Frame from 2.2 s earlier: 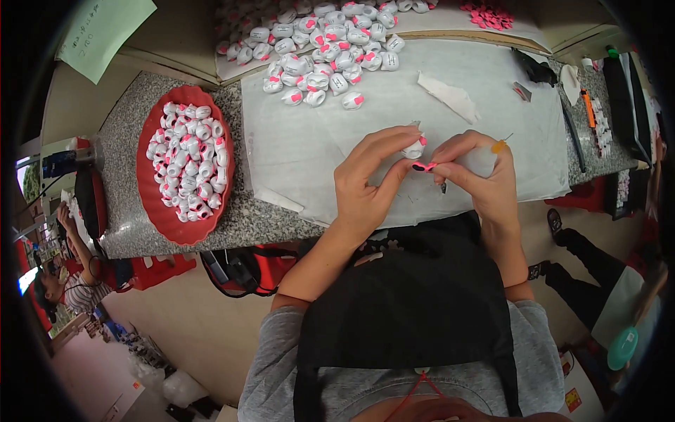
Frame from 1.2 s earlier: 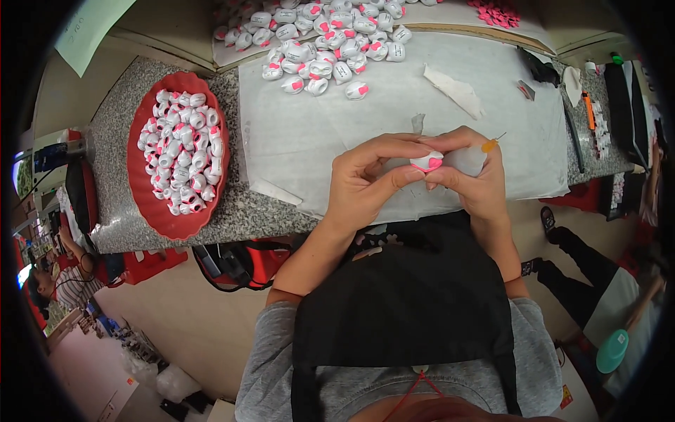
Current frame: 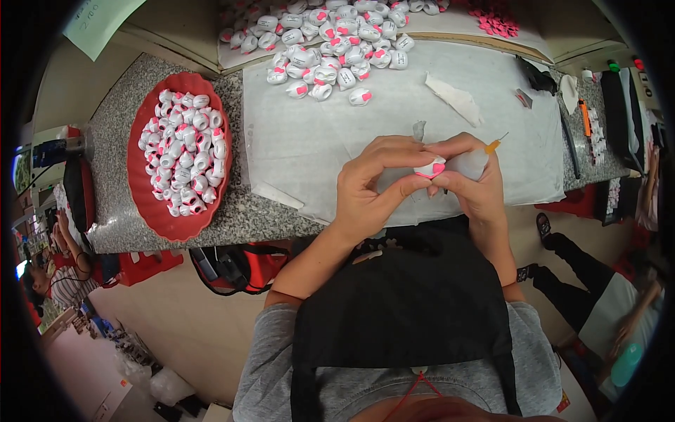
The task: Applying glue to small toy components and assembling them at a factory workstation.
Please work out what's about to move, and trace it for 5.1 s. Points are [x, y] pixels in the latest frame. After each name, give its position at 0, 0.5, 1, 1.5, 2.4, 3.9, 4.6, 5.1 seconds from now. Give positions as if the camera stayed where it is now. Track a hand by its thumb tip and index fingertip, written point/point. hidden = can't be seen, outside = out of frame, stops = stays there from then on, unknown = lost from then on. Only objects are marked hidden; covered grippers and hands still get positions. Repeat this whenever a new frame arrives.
glue bottle with orange needle tip: [470, 164] [480, 177] [465, 142] [493, 138] [497, 195] [491, 201] [487, 203] [523, 150]
white toy cat head with pink bow: [429, 167] [443, 179] hidden hidden hidden hidden hidden hidden
white toy cat head with pink bow: [361, 96] [361, 96] [361, 96] [390, 124] [411, 140] [414, 144] [413, 145] [387, 132]
left hand: [424, 181]/[426, 156] [433, 194]/[435, 171] [281, 131]/[271, 108] [388, 130]/[395, 113] [412, 160]/[404, 120] [417, 165]/[411, 123] [417, 163]/[415, 128] [397, 153]/[378, 108]
right hand: [435, 179]/[429, 148] [441, 189]/[445, 162] [448, 153]/[454, 107] [491, 152]/[490, 120] [474, 219]/[509, 182] [455, 219]/[507, 192] [454, 222]/[500, 194] [506, 152]/[529, 138]

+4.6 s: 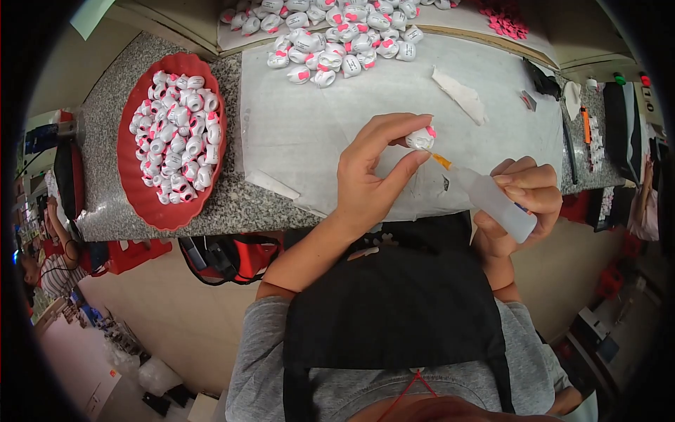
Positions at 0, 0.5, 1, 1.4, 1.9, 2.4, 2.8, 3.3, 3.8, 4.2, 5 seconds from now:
glue bottle with orange needle tip: [496, 203] [531, 152] outside outside [490, 137] [498, 154] [483, 159] [483, 158] [475, 163] [477, 161] [456, 136]
white toy cat head with pink bow: [421, 138] [399, 121] [402, 121] [403, 125] [413, 126] [419, 133] [429, 139] [430, 143] [436, 157] [438, 153] [406, 130]
tiny pink toy sunglasses: hidden hidden hidden hidden [451, 128] [452, 149] [427, 156] [426, 152] [433, 167] [433, 163] [423, 150]
folded white tissue: [460, 95] [460, 95] [460, 95] [460, 95] [460, 95] [460, 95] [460, 95] [460, 95] [460, 95] [460, 95] [417, 114]
left hand: [422, 156]/[424, 120] [404, 145]/[387, 97] [404, 141]/[385, 95] [407, 144]/[391, 103] [416, 145]/[404, 106] [420, 151]/[414, 114] [418, 154]/[426, 126] [426, 160]/[426, 125] [422, 170]/[430, 141] [425, 168]/[431, 138] [409, 147]/[403, 117]
right hand: [460, 220]/[510, 195] [515, 153]/[538, 141] outside outside [454, 136]/[458, 120] [462, 155]/[468, 145] [442, 164]/[449, 155] [443, 159]/[455, 137] [432, 171]/[435, 138] [435, 169]/[435, 134] [421, 140]/[425, 124]

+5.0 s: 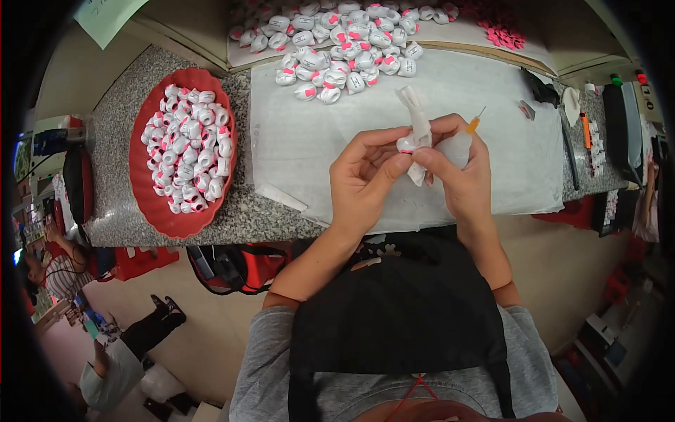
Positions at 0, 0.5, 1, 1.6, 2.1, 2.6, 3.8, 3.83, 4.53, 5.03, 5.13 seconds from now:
glue bottle with orange needle tip: [456, 149] [506, 156] [466, 156] [468, 160] [475, 155] [526, 156] [505, 217] stops
white toy cat head with pink bow: [408, 145] [416, 145] [425, 148] [421, 144] hidden hidden hidden hidden hidden hidden hidden
white toy cat head with pink bow: hidden hidden hidden hidden hidden [405, 123] [430, 145] [430, 145] stops
folded white tissue: [419, 129] [477, 90] [467, 98] stops
left hand: [411, 160]/[406, 132] [409, 158]/[409, 130] [417, 165]/[416, 135] [405, 160]/[404, 133] [324, 92]/[326, 66] [397, 140]/[398, 109] [427, 165]/[420, 122] [427, 165]/[420, 122] [428, 166]/[420, 126] stops
right hand: [423, 153]/[427, 138] [475, 150]/[482, 116] [431, 161]/[422, 132] [438, 164]/[432, 127] [475, 170]/[471, 130] [521, 169]/[527, 139] [475, 231]/[518, 206] [474, 231]/[517, 207] [476, 233]/[520, 207] [482, 226]/[523, 206] [479, 227]/[521, 206]

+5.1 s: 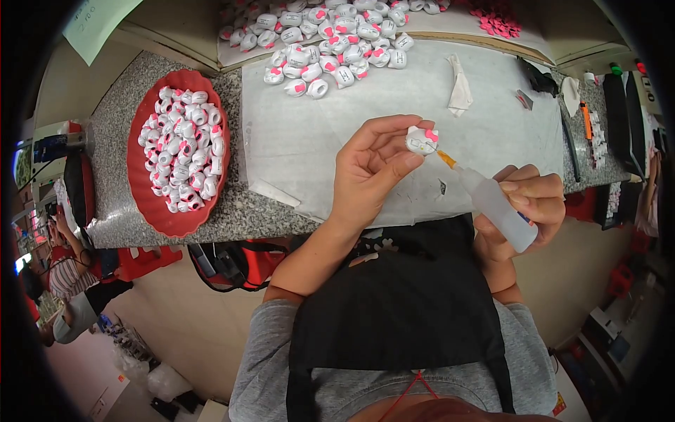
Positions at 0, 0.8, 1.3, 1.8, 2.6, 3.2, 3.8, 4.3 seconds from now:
glue bottle with orange needle tip: [500, 210] [536, 164] [481, 157] [493, 160] [491, 179] [501, 200] [504, 213] [505, 212]
white toy cat head with pink bow: [422, 140] [390, 118] [376, 115] stops
black rag: [538, 77] [538, 77] [538, 77] [539, 79] [556, 105] stops
slim dark craft knife: [571, 143] [571, 143] [571, 143] [571, 143] [571, 143] [553, 176] [544, 193] [539, 193]
left hand: [418, 159]/[413, 117] [375, 134]/[375, 110] [490, 152]/[488, 132] [507, 143]/[510, 142] [507, 158]/[504, 169] [522, 168]/[519, 182] [530, 183]/[524, 195] [534, 183]/[528, 201]
right hand: [469, 222]/[514, 200] [529, 172]/[542, 161] [550, 151]/[560, 138] [537, 85]/[537, 73] [562, 107]/[568, 96] [561, 190]/[567, 168] [550, 206]/[552, 184] [547, 205]/[548, 184]

